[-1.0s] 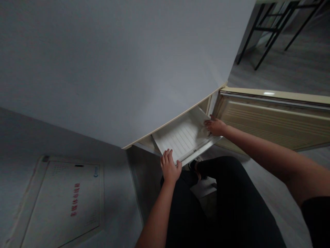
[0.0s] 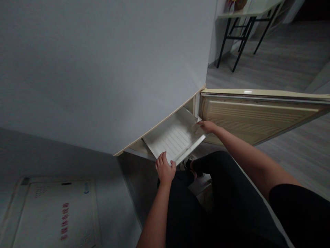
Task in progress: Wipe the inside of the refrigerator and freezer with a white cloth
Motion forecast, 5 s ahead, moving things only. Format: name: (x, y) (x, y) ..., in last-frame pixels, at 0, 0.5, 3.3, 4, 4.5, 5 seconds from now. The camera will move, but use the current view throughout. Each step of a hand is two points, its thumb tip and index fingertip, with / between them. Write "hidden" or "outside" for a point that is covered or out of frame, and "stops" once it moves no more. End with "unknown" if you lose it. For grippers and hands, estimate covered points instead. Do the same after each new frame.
white cloth: (196, 127) (197, 139) hidden (218, 154) stops
left hand: (170, 161)/(166, 152) (171, 161)/(166, 152) (171, 158)/(167, 156) (198, 172)/(187, 169) (189, 159)/(190, 158) (183, 148)/(191, 144)
right hand: (200, 126)/(197, 125) (197, 141)/(198, 140) unknown

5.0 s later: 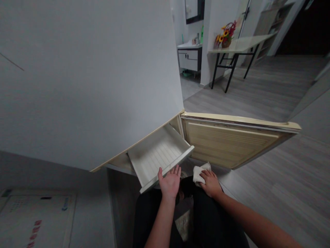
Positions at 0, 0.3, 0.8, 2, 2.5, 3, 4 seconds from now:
white cloth: (200, 173) (201, 173) (201, 173) hidden hidden (167, 161) (187, 178)
white plastic freezer drawer: (159, 155) (158, 151) (152, 144) (147, 145) stops
left hand: (160, 168)/(171, 163) (153, 158)/(163, 154) (143, 143)/(149, 137) (156, 191)/(162, 188) (164, 196)/(167, 194) (168, 184)/(167, 181) (157, 165)/(160, 165)

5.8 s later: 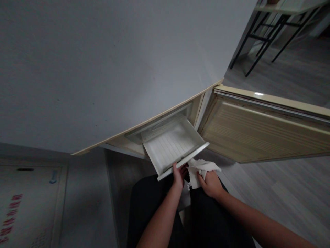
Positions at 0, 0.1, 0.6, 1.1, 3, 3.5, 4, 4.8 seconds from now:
white cloth: (200, 169) (200, 169) (199, 169) (198, 167) (164, 146) (161, 145) (168, 143) (168, 144)
left hand: (176, 163)/(185, 163) (176, 162)/(187, 163) (181, 160)/(189, 163) (186, 165)/(186, 163) (174, 166)/(170, 163) (178, 165)/(176, 161) stops
right hand: (197, 173)/(196, 170) (197, 172)/(196, 169) (194, 174)/(193, 170) (191, 170)/(191, 166) (165, 155)/(164, 152) (164, 150)/(160, 138) (162, 143)/(165, 138) (164, 148)/(168, 134)

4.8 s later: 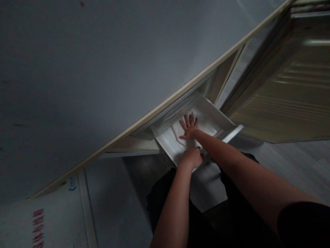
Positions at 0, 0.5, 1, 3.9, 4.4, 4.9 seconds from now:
white cloth: (183, 133) (190, 126) (175, 139) (202, 110) hidden hidden
white plastic freezer drawer: (198, 130) (197, 129) (195, 131) (192, 137) stops
left hand: (202, 155)/(201, 153) (201, 154)/(200, 156) (213, 176)/(213, 158) (191, 134)/(185, 127) (184, 148)/(174, 140) (178, 151)/(164, 142)
right hand: (180, 138)/(181, 121) (184, 131)/(186, 113) (180, 153)/(167, 140) (199, 103)/(200, 102) unknown

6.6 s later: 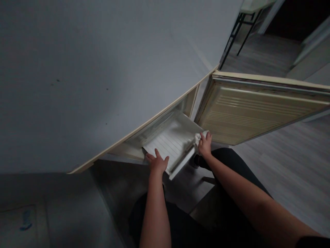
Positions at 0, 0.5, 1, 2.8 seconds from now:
white cloth: hidden (192, 140) (175, 127) (173, 134)
white plastic freezer drawer: (174, 143) (171, 140) (164, 133) (162, 134)
left hand: (168, 156)/(156, 149) (177, 155)/(180, 143) (174, 139)/(167, 136) (176, 136)/(172, 137)

